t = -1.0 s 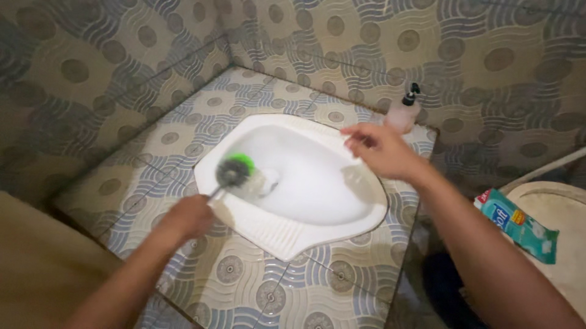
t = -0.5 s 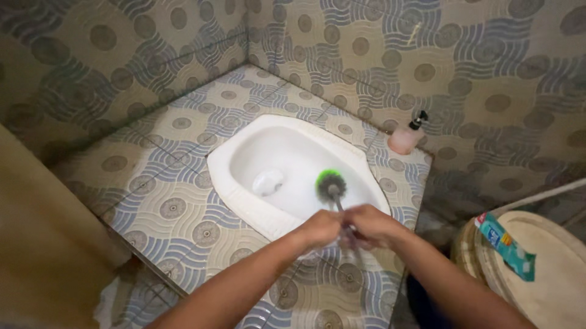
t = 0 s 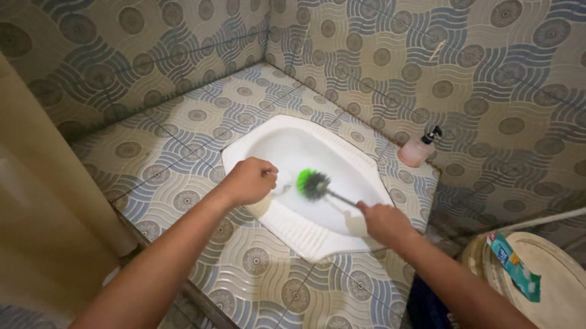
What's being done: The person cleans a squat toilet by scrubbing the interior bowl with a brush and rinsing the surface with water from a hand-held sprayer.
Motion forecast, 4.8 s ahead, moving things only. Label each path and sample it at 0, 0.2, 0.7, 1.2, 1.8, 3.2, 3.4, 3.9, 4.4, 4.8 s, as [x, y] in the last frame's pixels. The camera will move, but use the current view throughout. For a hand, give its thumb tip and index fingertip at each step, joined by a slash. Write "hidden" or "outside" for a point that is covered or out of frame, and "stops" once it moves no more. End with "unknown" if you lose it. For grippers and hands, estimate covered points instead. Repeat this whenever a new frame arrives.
green and grey toilet brush: [327, 191] [331, 209] [340, 213] [342, 215] [389, 220] [389, 211] [380, 220] [371, 211] [307, 147] [286, 190]
left hand: [274, 176]/[276, 176] [269, 175]/[272, 174] [267, 173]/[269, 172] [267, 174]/[269, 172] [272, 177]/[275, 174] [276, 180]/[278, 177] [276, 180]/[277, 179] [275, 180]/[277, 178] [262, 178]/[264, 175] [261, 171]/[264, 172]
right hand: [372, 219]/[359, 203] [386, 235]/[377, 221] [393, 231]/[384, 226] [393, 223]/[389, 220] [441, 241]/[433, 233] [437, 217]/[437, 218] [431, 226]/[433, 230] [429, 233]/[420, 229] [327, 174]/[327, 173] [325, 209]/[321, 209]

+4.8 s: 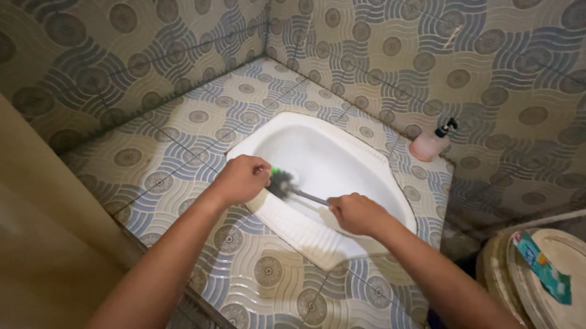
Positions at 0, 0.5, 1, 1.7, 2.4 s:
green and grey toilet brush: [293, 190] [316, 165] [299, 176] [316, 199] [316, 175]
right hand: [334, 210]/[330, 209] [348, 186]/[346, 186] [328, 191]/[323, 190] [366, 211]/[361, 208] [343, 187]/[346, 189]

